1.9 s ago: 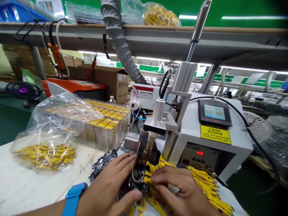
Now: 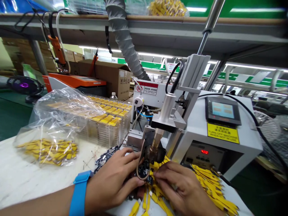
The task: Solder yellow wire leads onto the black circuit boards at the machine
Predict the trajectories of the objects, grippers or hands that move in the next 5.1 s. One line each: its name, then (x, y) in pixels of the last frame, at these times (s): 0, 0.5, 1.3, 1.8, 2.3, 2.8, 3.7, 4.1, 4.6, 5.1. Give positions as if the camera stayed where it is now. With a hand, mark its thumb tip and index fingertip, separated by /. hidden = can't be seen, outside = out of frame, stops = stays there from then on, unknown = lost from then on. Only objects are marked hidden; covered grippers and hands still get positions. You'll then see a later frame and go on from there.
left hand: (141, 179)/(150, 166) (141, 180)/(146, 164) (140, 179)/(149, 161) (139, 180)/(144, 160) (138, 179)/(144, 163) (138, 180)/(144, 163) (139, 178)/(153, 173) (140, 177)/(153, 180) (139, 179)/(155, 174) (140, 179)/(154, 176)
right hand: (161, 178)/(152, 179) (162, 178)/(154, 179) (164, 178)/(154, 180) (169, 177)/(160, 179) (168, 177)/(158, 177) (166, 176)/(156, 176) (164, 176)/(153, 176) (165, 176)/(154, 177) (164, 179)/(153, 176) (164, 178)/(155, 178)

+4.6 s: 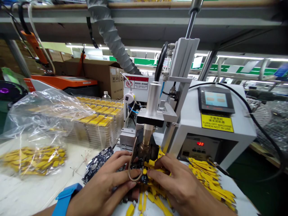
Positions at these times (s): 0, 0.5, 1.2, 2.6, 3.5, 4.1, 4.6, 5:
left hand: (131, 181)/(148, 174) (133, 180)/(148, 176) (133, 180)/(147, 170) (131, 178)/(144, 175) (130, 180)/(144, 170) (130, 181)/(144, 170) (131, 179)/(145, 172) (132, 179)/(147, 173)

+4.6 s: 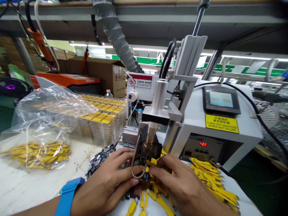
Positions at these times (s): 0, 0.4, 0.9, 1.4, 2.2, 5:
left hand: (133, 176)/(148, 170) (135, 176)/(149, 171) (135, 176)/(148, 171) (133, 177)/(141, 163) (135, 179)/(142, 163) (247, 115)/(237, 101)
right hand: (161, 175)/(150, 173) (161, 177)/(150, 174) (160, 177)/(149, 173) (161, 176)/(150, 172) (159, 176)/(150, 174) (152, 169)/(150, 154)

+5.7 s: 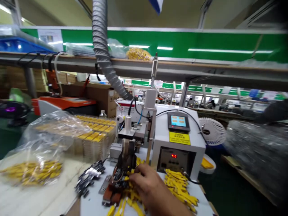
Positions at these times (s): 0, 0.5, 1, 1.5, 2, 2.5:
black circuit board: (119, 177) (121, 177) (121, 180) (119, 190) (116, 189) (87, 182)
yellow wire lead: (128, 178) (127, 178) (127, 177) (125, 188) (123, 188) hidden
right hand: (133, 181)/(129, 180) (137, 181)/(128, 182) (135, 180)/(127, 180) (132, 188)/(125, 194) (133, 188)/(125, 193) unknown

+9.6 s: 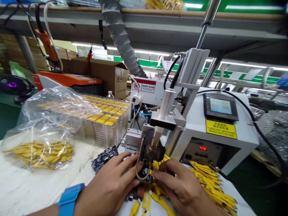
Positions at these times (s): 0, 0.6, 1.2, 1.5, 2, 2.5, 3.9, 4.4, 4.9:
left hand: (135, 176)/(146, 165) (136, 179)/(151, 172) (138, 181)/(155, 172) (138, 180)/(152, 175) (138, 178)/(154, 175) (137, 178)/(152, 175) (136, 178)/(147, 162) (137, 180)/(147, 165) (136, 181)/(145, 165)

